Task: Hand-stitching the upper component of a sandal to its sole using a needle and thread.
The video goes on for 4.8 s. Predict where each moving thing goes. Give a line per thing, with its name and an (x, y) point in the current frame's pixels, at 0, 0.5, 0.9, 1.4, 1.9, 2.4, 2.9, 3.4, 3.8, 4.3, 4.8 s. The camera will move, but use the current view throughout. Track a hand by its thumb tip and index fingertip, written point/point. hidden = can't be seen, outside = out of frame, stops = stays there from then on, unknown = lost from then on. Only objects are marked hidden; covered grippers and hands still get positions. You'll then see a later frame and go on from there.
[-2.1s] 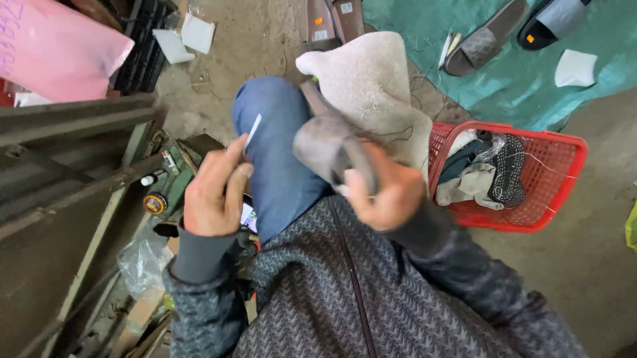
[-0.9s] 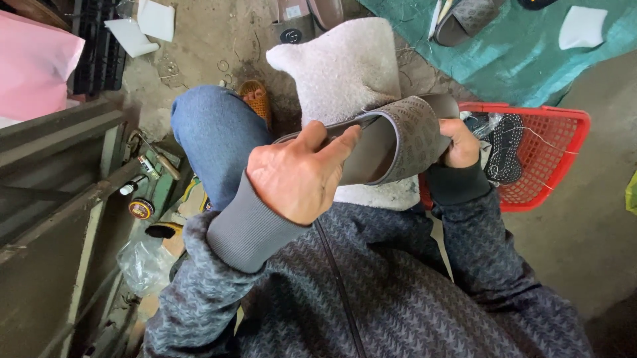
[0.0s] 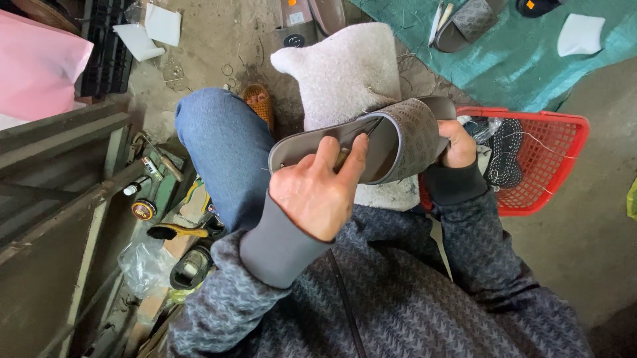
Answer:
grey patterned slide sandal: (376, 146) (365, 163) (336, 182) (340, 178) (291, 203) (286, 202) (313, 203) (320, 201) (316, 201) (316, 200) (308, 205)
stitching awl needle: (353, 147) (319, 176) (271, 196) (283, 192) (293, 188) (294, 188) (331, 196) (335, 194) (329, 200) (274, 204) (222, 207)
dark stitching thread: hidden hidden (393, 149) (393, 149) (393, 149) (329, 193) (342, 194) (342, 199) (344, 203) (411, 161) (411, 161)
left hand: (339, 175)/(363, 138) (320, 183)/(331, 162) (283, 195)/(292, 186) (307, 188)/(309, 177) (266, 193)/(268, 189) (257, 199)/(266, 186) (299, 215)/(290, 208) (310, 215)/(296, 205) (312, 221)/(291, 207) (315, 215)/(297, 174) (261, 218)/(222, 201)
right hand: (427, 140)/(427, 128) (416, 181)/(403, 145) (354, 218)/(359, 184) (360, 198)/(363, 179) (369, 205)/(390, 212) (348, 191)/(349, 196) (357, 191)/(344, 185) (353, 207)/(341, 189) (357, 223)/(323, 212) (348, 225)/(320, 208) (335, 221)/(314, 209)

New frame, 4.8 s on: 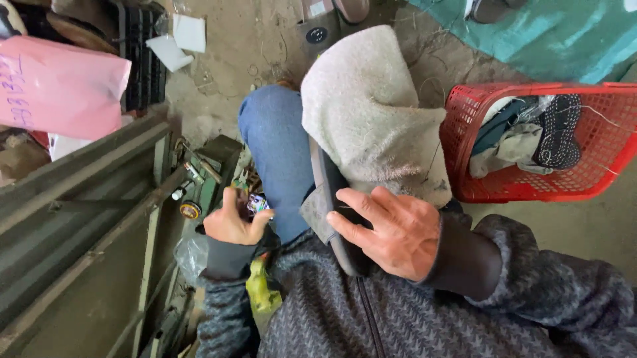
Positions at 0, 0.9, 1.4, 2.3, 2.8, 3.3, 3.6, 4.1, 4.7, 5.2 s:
grey patterned slide sandal: (328, 207) (329, 226) (329, 226) (385, 180) (392, 161) (396, 160) (397, 161) (337, 182) (320, 186) (320, 186)
stitching awl needle: (249, 207) (274, 203) (275, 198) (306, 198) (365, 191) (386, 174) (381, 180) (240, 195) (235, 197) (215, 221)
dark stitching thread: (436, 159) (285, 202) (291, 189) (341, 181) (372, 176) (388, 163) (404, 172) (432, 188) (471, 211) hidden
left hand: (286, 216)/(249, 200) (290, 211)/(261, 197) (291, 194)/(288, 182) (334, 184)/(327, 190) (348, 183)/(362, 172) (367, 162)/(375, 149) (370, 171)/(361, 168) (259, 192)/(249, 206) (251, 192)/(241, 209) (228, 198)/(238, 213)
right hand: (356, 223)/(335, 212) (290, 204)/(292, 189) (288, 188)/(294, 184) (446, 197)/(438, 186) (464, 143)/(454, 143) (465, 138)/(451, 137) (469, 146)/(458, 147) (349, 247)/(365, 175) (524, 253)/(523, 228) (476, 211)/(454, 202)

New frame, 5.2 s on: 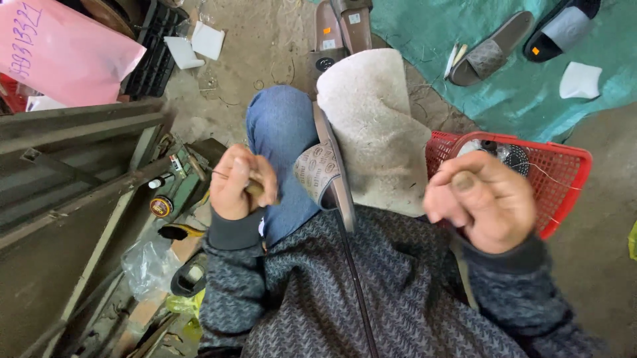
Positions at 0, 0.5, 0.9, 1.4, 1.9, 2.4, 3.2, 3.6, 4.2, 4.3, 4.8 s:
grey patterned slide sandal: (328, 169) (328, 169) (337, 167) (395, 146) (398, 148) (396, 148) (398, 148) (388, 157) (365, 179) (360, 178) (358, 174)
stitching awl needle: (231, 178) (249, 154) (251, 148) (308, 158) (366, 152) (401, 136) (396, 135) (371, 162) (309, 182) (307, 183) (331, 180)
left hand: (248, 158)/(254, 176) (268, 146)/(263, 142) (251, 175)/(243, 146) (294, 187)/(302, 163) (341, 177)/(355, 162) (382, 168)/(395, 142) (388, 162)/(400, 134) (368, 160)/(387, 147) (320, 191)/(326, 175) (316, 194)/(324, 176) (335, 181)/(340, 167)
right hand: (473, 180)/(456, 171) (395, 223)/(415, 166) (338, 213)/(358, 157) (431, 184)/(447, 111) (462, 127)/(448, 125) (453, 128)/(439, 132) (447, 130)/(438, 133) (444, 158)/(435, 150) (390, 205)/(389, 181) (380, 211)/(389, 178) (385, 196)/(389, 173)

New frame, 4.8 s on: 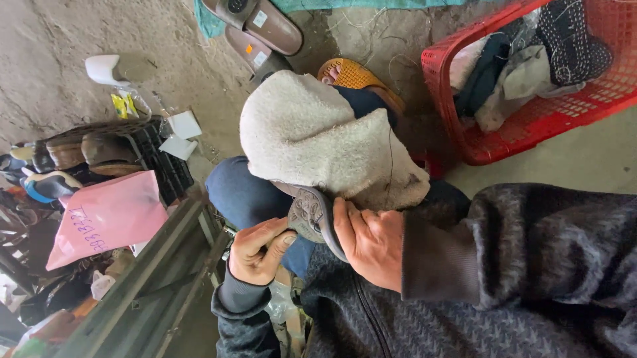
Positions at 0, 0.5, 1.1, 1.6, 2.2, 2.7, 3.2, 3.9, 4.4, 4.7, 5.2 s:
grey patterned slide sandal: (314, 214) (306, 231) (279, 251) (265, 238) (271, 226) (270, 224) (282, 221) (285, 218) (276, 227) (268, 230) (270, 228)
stitching awl needle: (294, 234) (314, 217) (288, 241) (265, 263) (267, 251) (264, 253) (261, 254) (265, 258) (259, 257) (252, 262) (264, 255)
dark stitching thread: (390, 164) (390, 164) (280, 231) (340, 170) stops
left hand: (291, 240)/(293, 219) (287, 246)/(285, 249) (251, 258)/(256, 239) (267, 265)/(275, 247) (283, 256)/(276, 246) (290, 256)/(275, 250) (261, 259)/(268, 242) (282, 248)/(279, 237) (270, 253)/(273, 237) (263, 266)/(268, 242) (274, 251)/(262, 260)
right hand: (344, 226)/(336, 200) (330, 269)/(322, 225) (305, 219)/(305, 204) (303, 284)/(291, 244) (311, 261)/(291, 236) (317, 260)/(296, 234) (322, 250)/(315, 226) (329, 250)/(312, 220) (310, 268)/(296, 239) (288, 277)/(285, 245) (297, 267)/(288, 237)

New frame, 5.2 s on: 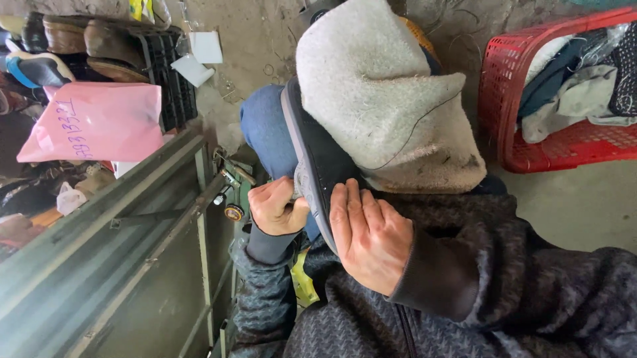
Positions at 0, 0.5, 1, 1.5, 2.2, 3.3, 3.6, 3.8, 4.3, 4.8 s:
stitching awl needle: (292, 202) (296, 203) (293, 203) (292, 200) (346, 172) (347, 177) (351, 176) (349, 178) (290, 199) (297, 198)
dark stitching thread: (413, 127) (413, 127) (413, 127) (413, 127) (413, 127) (359, 172) (363, 178) (359, 184) (341, 186) (315, 185)
left hand: (308, 199)/(285, 207) (316, 200)/(287, 210) (313, 203)/(292, 202) (306, 200)/(311, 192) (316, 192)/(321, 184) (318, 200)/(305, 199) (319, 194)/(307, 195) (321, 200)/(304, 196) (317, 202)/(282, 202) (331, 202)/(291, 178)
right hand: (341, 220)/(337, 186) (355, 216)/(347, 184) (355, 214)/(349, 183) (353, 213)/(353, 179) (350, 217)/(351, 175) (369, 182)/(360, 172) (370, 185)/(352, 171) (366, 194)/(342, 171) (334, 212)/(323, 172) (337, 243)/(303, 156)

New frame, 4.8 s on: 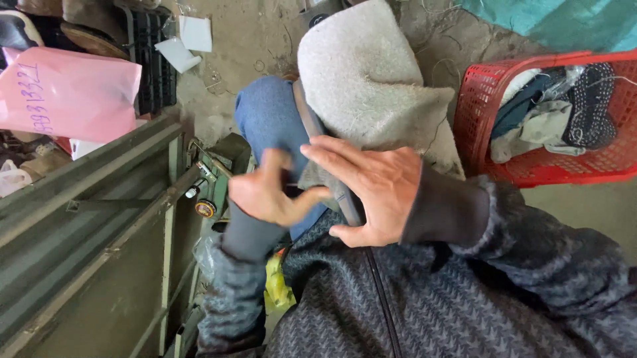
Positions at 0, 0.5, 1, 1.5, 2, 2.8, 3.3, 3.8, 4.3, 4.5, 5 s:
grey patterned slide sandal: (326, 169) (320, 170) (300, 188) (300, 188) (300, 182) (398, 135) (397, 135) (414, 127) (400, 131) stops
stitching awl needle: (291, 189) (254, 185) (267, 182) (268, 188) (299, 182) (316, 165) (314, 167) (405, 148) (338, 171) (338, 164) (359, 162)
dark stitching thread: (306, 180) (283, 178) (299, 175) (291, 171) (314, 170) (369, 137) (366, 143) (368, 142) (370, 142) stops
left hand: (325, 195)/(286, 170) (266, 189)/(239, 185) (284, 186)/(255, 175) (275, 192)/(262, 179) (296, 171)/(305, 155) (336, 152)/(340, 149) (321, 154)/(327, 147) (382, 140)/(383, 140) (338, 170)/(326, 170) (326, 164)/(325, 159) (342, 164)/(336, 162)
right hand: (330, 235)/(307, 145) (356, 208)/(344, 149) (350, 181)/(333, 152) (285, 151)/(301, 159) (320, 239)/(322, 155) (484, 125)/(483, 151) (469, 127)/(469, 149) (469, 125)/(469, 146) (473, 121)/(472, 142) stops

